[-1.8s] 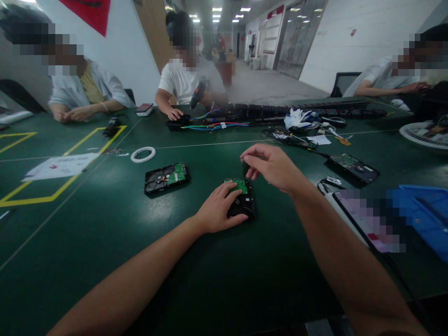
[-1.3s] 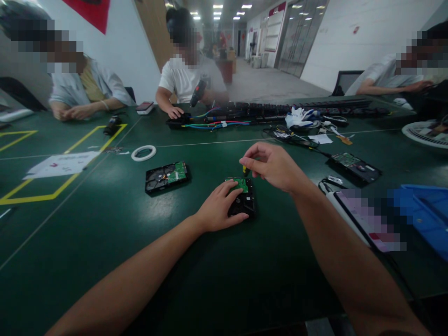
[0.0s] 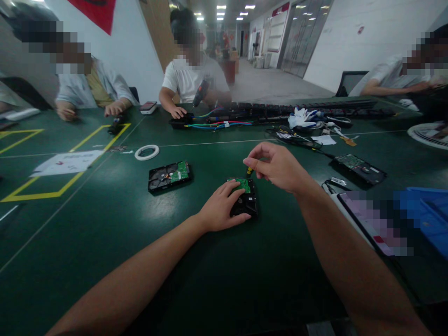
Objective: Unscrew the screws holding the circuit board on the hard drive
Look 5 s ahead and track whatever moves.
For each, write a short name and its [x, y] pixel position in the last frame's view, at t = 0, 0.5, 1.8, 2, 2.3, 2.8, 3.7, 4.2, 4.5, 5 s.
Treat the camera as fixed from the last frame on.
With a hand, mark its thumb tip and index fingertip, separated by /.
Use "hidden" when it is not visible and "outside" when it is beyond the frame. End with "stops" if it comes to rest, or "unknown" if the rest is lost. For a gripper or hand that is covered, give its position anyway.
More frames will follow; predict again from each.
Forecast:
right hand: [239, 159]/[249, 161] [242, 158]/[246, 158] [250, 156]/[243, 158] [249, 153]/[244, 157] [244, 158]/[247, 159] [247, 156]/[246, 156] [243, 157]/[247, 157] [246, 156]/[242, 158] [248, 157]/[246, 157] [245, 152]/[245, 160]

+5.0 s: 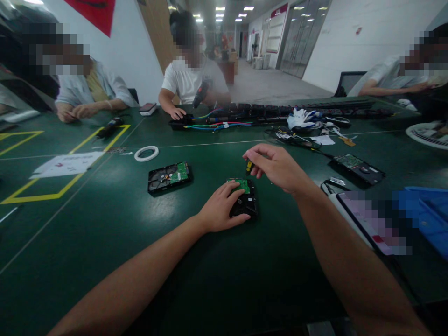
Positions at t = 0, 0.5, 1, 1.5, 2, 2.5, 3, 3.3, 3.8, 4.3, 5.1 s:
right hand: [245, 153]/[244, 160] [245, 156]/[248, 159] [250, 155]/[243, 157] [242, 159]/[255, 159] [239, 162]/[254, 160] [252, 156]/[243, 153] [240, 161]/[258, 161] [244, 160]/[251, 159] [249, 161]/[242, 156] [250, 161]/[246, 160] [249, 162]/[240, 158]

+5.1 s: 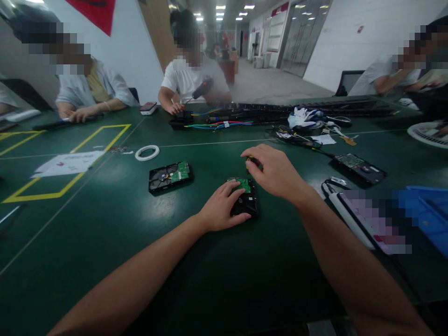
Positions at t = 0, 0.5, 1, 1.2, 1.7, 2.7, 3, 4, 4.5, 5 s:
right hand: [249, 161]/[240, 158] [251, 163]/[241, 156] [250, 161]/[240, 157] [253, 161]/[241, 154] [243, 161]/[256, 156] [251, 159]/[247, 155] [242, 162]/[256, 160] [250, 163]/[239, 154] [242, 163]/[256, 159] [252, 159]/[239, 152]

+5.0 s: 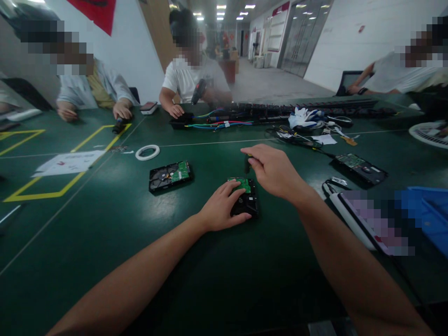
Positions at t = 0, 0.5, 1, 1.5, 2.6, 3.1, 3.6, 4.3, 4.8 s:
right hand: [252, 159]/[238, 152] [244, 160]/[251, 157] [255, 158]/[242, 151] [240, 164]/[253, 162] [242, 168]/[241, 160] [245, 166]/[239, 158] [248, 163]/[246, 155] [251, 162]/[247, 153] [252, 160]/[245, 151]

